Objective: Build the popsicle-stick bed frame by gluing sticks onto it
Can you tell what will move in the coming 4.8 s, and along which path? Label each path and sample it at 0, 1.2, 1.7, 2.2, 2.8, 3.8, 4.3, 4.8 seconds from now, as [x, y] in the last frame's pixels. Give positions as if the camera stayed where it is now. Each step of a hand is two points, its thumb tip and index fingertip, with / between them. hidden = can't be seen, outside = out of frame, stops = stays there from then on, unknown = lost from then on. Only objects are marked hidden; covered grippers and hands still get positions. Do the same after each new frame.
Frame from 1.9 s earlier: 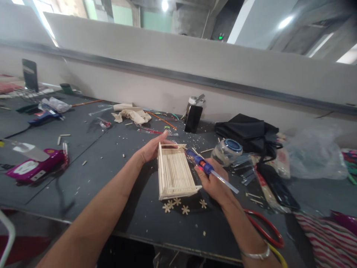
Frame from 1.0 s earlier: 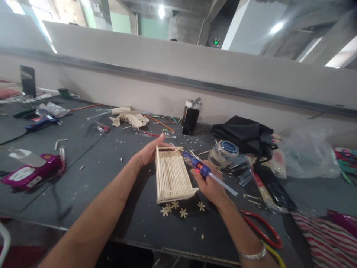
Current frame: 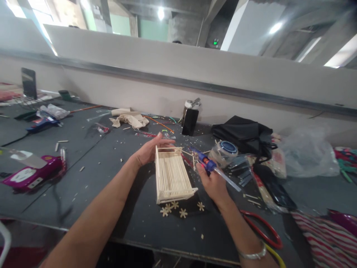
blue hot glue gun: [206, 162] [198, 177] stops
left hand: [161, 133]/[174, 143] [167, 144]/[169, 136] [167, 145]/[171, 139] stops
right hand: [198, 165]/[200, 164] [185, 155]/[185, 146] [179, 151]/[179, 149] [179, 150]/[178, 150] [179, 152]/[178, 149] stops

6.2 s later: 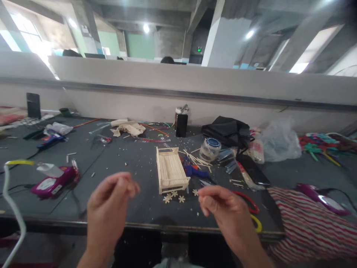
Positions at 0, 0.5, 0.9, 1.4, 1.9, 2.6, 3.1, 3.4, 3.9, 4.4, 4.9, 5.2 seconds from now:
left hand: [129, 180]/[131, 177] [174, 239]/[172, 231] [149, 149]/[146, 147] [159, 151]/[158, 150] [158, 147]/[161, 150] [165, 154]/[169, 152] [169, 153]/[172, 153] [167, 152]/[169, 153] [164, 150]/[165, 150] [161, 152]/[162, 148] [156, 148]/[155, 147] [155, 149]/[154, 149]
right hand: [204, 197]/[200, 194] [186, 252]/[182, 249] [186, 153]/[187, 153] [178, 150]/[179, 155] [183, 148]/[183, 154] [196, 130]/[197, 137] [183, 146]/[183, 150] [181, 144]/[182, 148] [230, 150]/[233, 163] [221, 241]/[225, 251] [178, 196]/[176, 193] [178, 193]/[175, 194]

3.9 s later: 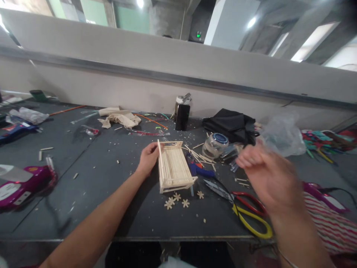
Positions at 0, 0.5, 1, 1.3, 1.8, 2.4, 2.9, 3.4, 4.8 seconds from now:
small wooden flower piece: [177, 197] [177, 197] [177, 197] [177, 196] [204, 183] [173, 145] [167, 145] [165, 147] [164, 148]
left hand: [164, 146]/[165, 146] [160, 148]/[162, 143] [154, 144]/[153, 143] [153, 145]/[152, 144] [152, 144]/[153, 143] [162, 149]/[163, 141] [169, 150]/[169, 146] [169, 147]/[166, 146] [168, 148]/[164, 147]
right hand: [256, 151]/[260, 169] [234, 257]/[239, 267] [181, 201]/[178, 197] [182, 198]/[178, 198] [207, 180]/[202, 180] [176, 145]/[174, 146] [170, 145]/[169, 146] [183, 138]/[182, 140] [178, 146]/[177, 145]

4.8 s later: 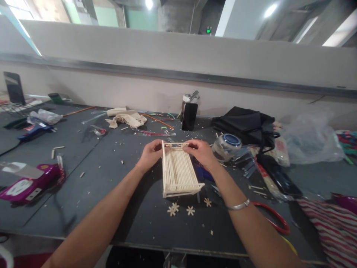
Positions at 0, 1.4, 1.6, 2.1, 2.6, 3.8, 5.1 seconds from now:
right hand: [183, 148]/[182, 146] [182, 147]/[181, 146] [182, 147]/[182, 146] [182, 148]/[181, 146] [183, 147]/[182, 147] [187, 143]/[183, 141] [196, 135]/[189, 137]

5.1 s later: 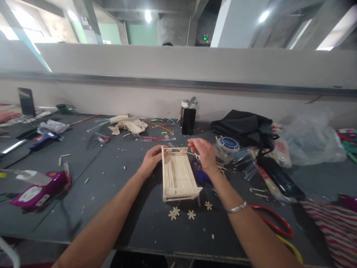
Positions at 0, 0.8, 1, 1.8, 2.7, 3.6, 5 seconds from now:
small wooden flower piece: [168, 152] [168, 152] [168, 152] [168, 152] [169, 153] [209, 186] [226, 250]
left hand: [168, 154]/[169, 149] [171, 155]/[171, 150] [171, 155]/[171, 150] [171, 155]/[172, 151] [171, 157]/[171, 150] [172, 185]/[172, 178] [234, 261]/[228, 247]
right hand: [194, 139]/[188, 142] [192, 140]/[186, 143] [191, 141]/[186, 144] [188, 145]/[185, 144] [175, 155]/[174, 152] [216, 188]/[214, 191] [243, 252]/[236, 247]

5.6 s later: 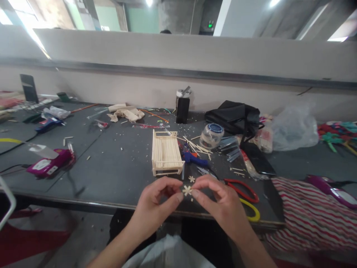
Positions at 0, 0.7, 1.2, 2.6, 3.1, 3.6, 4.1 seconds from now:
small wooden flower piece: [187, 191] [167, 165] [166, 164] [202, 223] [209, 215] [193, 205] [196, 195]
left hand: [180, 194]/[181, 186] [159, 169]/[156, 156] [162, 169]/[163, 163] [207, 223]/[207, 225] [214, 217]/[210, 223] [197, 207]/[196, 215] [198, 194]/[199, 198]
right hand: [194, 190]/[194, 191] [173, 168]/[171, 168] [169, 166]/[168, 164] [210, 223]/[208, 227] [213, 218]/[215, 231] [206, 237]/[201, 245] [208, 192]/[211, 200]

